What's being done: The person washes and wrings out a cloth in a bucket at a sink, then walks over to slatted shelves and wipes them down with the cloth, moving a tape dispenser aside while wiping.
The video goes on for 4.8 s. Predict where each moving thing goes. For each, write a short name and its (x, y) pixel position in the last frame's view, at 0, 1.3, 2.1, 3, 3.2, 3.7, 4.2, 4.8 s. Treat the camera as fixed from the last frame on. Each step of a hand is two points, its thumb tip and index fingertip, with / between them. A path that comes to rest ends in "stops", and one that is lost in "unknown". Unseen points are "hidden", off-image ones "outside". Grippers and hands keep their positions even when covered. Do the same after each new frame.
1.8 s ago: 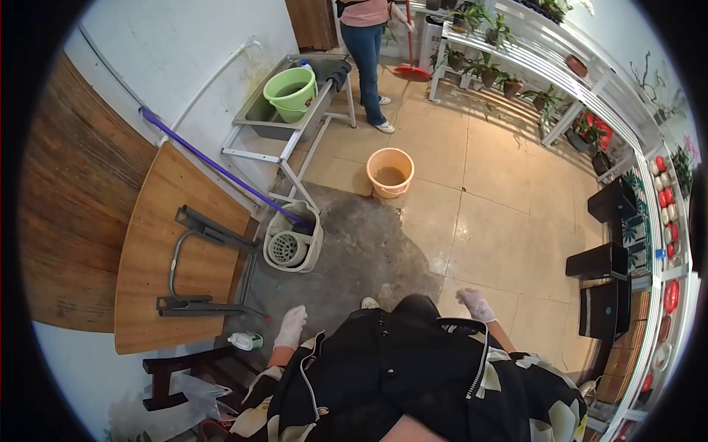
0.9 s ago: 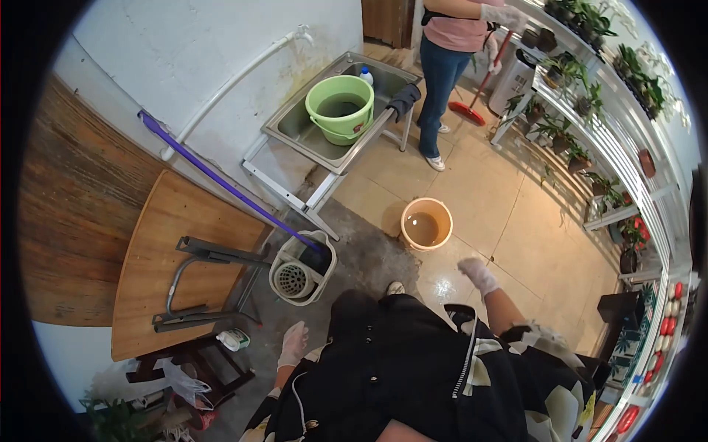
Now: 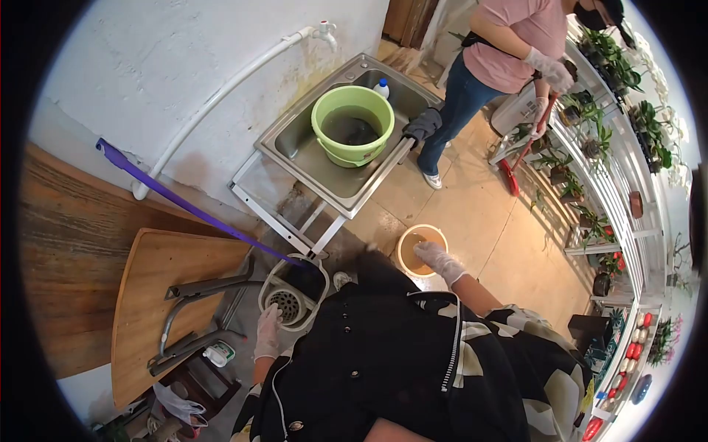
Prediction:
blue and grey cloth: (423, 125) (423, 125) (423, 125) (423, 125) (422, 117) (360, 119) (348, 145) (359, 110)
dark grey cloth: (356, 131) (356, 131) (351, 121) (361, 84) stops
left hand: (274, 306)/(277, 307) (307, 136)/(312, 142) (340, 105)/(350, 106) (350, 118)/(346, 134) (356, 111)/(352, 127) (347, 98)/(347, 107) (347, 112)/(341, 125) (343, 110)/(349, 108)
right hand: (415, 249)/(415, 252) (350, 99)/(350, 103) (362, 130)/(354, 122) (431, 117)/(428, 112) (431, 97)/(426, 97) (365, 96)/(364, 94) (358, 128)/(355, 127) (367, 80)/(363, 76)

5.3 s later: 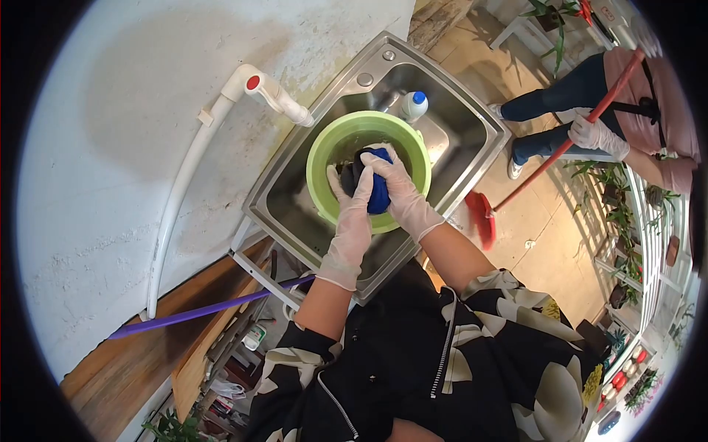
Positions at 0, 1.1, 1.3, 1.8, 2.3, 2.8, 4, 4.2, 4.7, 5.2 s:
blue and grey cloth: (373, 180) (349, 172) (347, 170) (357, 199) (322, 182) (324, 165) (327, 160) (337, 165) (338, 178) (338, 171)
left hand: (356, 174)/(350, 165) (377, 184)/(370, 172) (378, 185)/(367, 177) (371, 198)/(354, 171) (317, 162)/(328, 151) (318, 145)/(329, 133) (344, 148)/(346, 135) (323, 140)/(334, 125) (309, 155)/(306, 138) (301, 166)/(315, 161)
right hand: (367, 157)/(367, 149) (336, 178)/(340, 170) (339, 168)/(342, 167) (354, 148)/(356, 166) (261, 116)/(250, 75) (323, 107)/(331, 66) (306, 157)/(302, 148) (317, 119)/(311, 126) (349, 115)/(324, 138) (321, 120)/(310, 115)

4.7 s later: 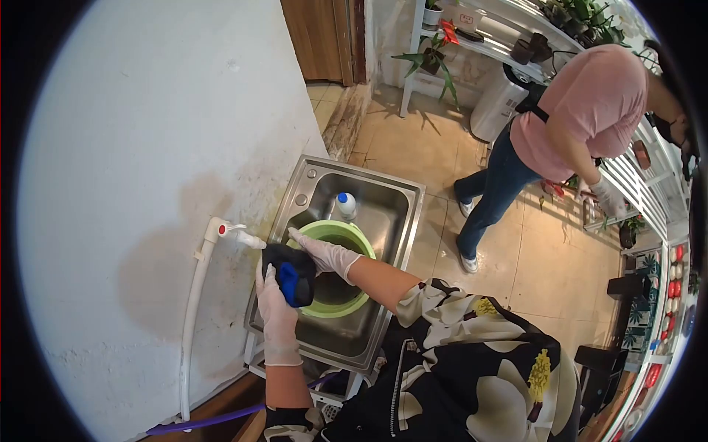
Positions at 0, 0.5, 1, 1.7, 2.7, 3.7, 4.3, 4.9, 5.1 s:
blue and grey cloth: (290, 274) (289, 270) (302, 255) (296, 287) (303, 297) (314, 274) (310, 277) (303, 279) (308, 270)
left hand: (270, 266)/(267, 257) (271, 277)/(282, 272) (267, 255)/(282, 255) (292, 273)/(291, 260) (295, 302)/(290, 285) (305, 277)/(308, 263) (321, 286)/(324, 277) (325, 283)/(320, 271) (334, 276)/(324, 267)
right hand: (291, 233)/(282, 254) (271, 242)/(264, 241) (279, 289)/(268, 279) (236, 236)/(261, 237) (309, 290)/(291, 280) (307, 262)/(294, 253) (313, 274)/(286, 266) (293, 285)/(270, 279) (292, 282)/(278, 277)

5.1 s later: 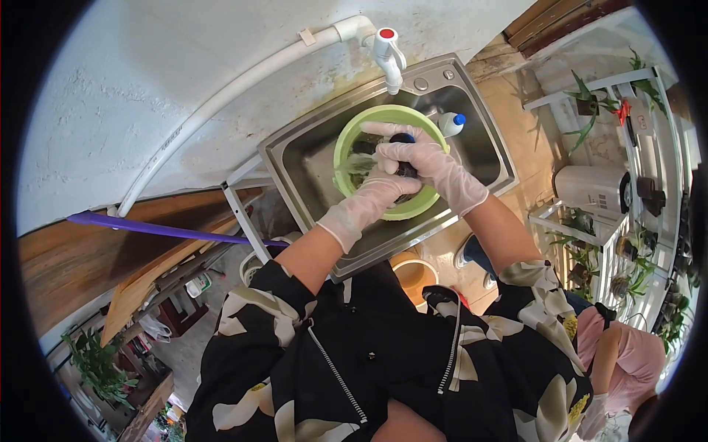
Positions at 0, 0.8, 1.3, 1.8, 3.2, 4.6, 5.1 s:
blue and grey cloth: (404, 155) (418, 177) (412, 197) (385, 176) (358, 373) outside outside
left hand: (420, 183)/(414, 164) (431, 204)/(432, 200) (426, 206)/(421, 209) (399, 180)/(398, 165) (353, 383)/(363, 364) outside outside
right hand: (383, 152)/(367, 133) (440, 155)/(387, 109) (392, 162)/(371, 149) (386, 158)/(377, 160) (365, 380)/(381, 364) outside outside

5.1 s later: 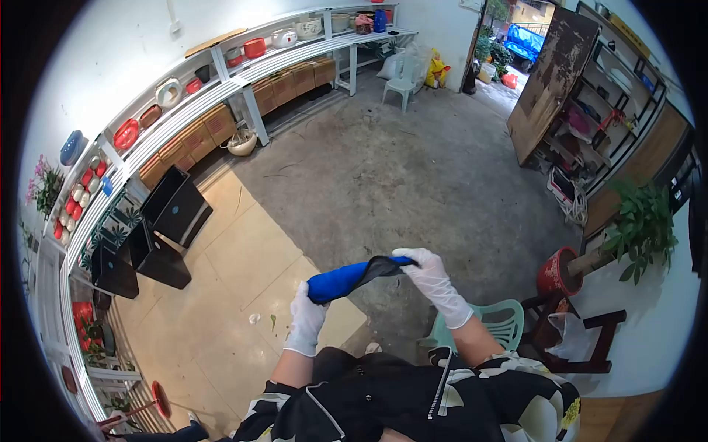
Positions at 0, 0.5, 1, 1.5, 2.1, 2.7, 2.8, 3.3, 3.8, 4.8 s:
blue and grey cloth: (354, 277) (338, 182) (378, 125) (351, 80) (343, 70) (308, 58) (300, 58) (260, 62) (269, 64) (266, 65)
left hand: (301, 282)/(312, 279) (317, 170)/(330, 170) (380, 115)/(385, 111) (357, 84)/(351, 75) (266, 85)/(264, 88) (246, 104)/(243, 115) (249, 112)/(248, 124) (252, 120)/(253, 130) (230, 91)/(228, 96) (256, 88)/(256, 92)
right hand: (403, 267)/(398, 253) (360, 171)/(357, 165) (401, 112)/(404, 118) (363, 79)/(352, 83) (352, 60)/(344, 63) (311, 50)/(306, 55) (303, 51)/(299, 55) (259, 59)/(259, 62) (270, 67)/(267, 65) (262, 67)/(260, 66)

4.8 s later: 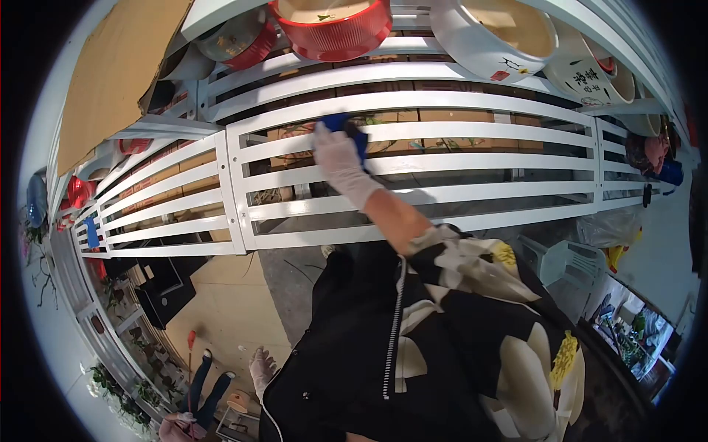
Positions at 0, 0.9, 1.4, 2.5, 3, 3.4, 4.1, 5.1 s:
blue and grey cloth: (343, 135) (451, 114) (282, 131) (215, 158) (187, 160) (146, 185) (196, 185) (201, 195)
left hand: (259, 349)/(261, 348) (283, 363)/(287, 364) (310, 382)/(313, 382) (265, 376)/(268, 375) (233, 366)/(236, 365) (218, 363)/(222, 362) (206, 360)/(211, 357) (196, 348)/(200, 345)
right hand: (322, 151)/(319, 134) (437, 94)/(450, 85) (264, 131)/(257, 121) (210, 160)/(212, 141) (179, 164)/(184, 155) (145, 190)/(143, 183) (189, 188)/(190, 169) (204, 210)/(205, 195)

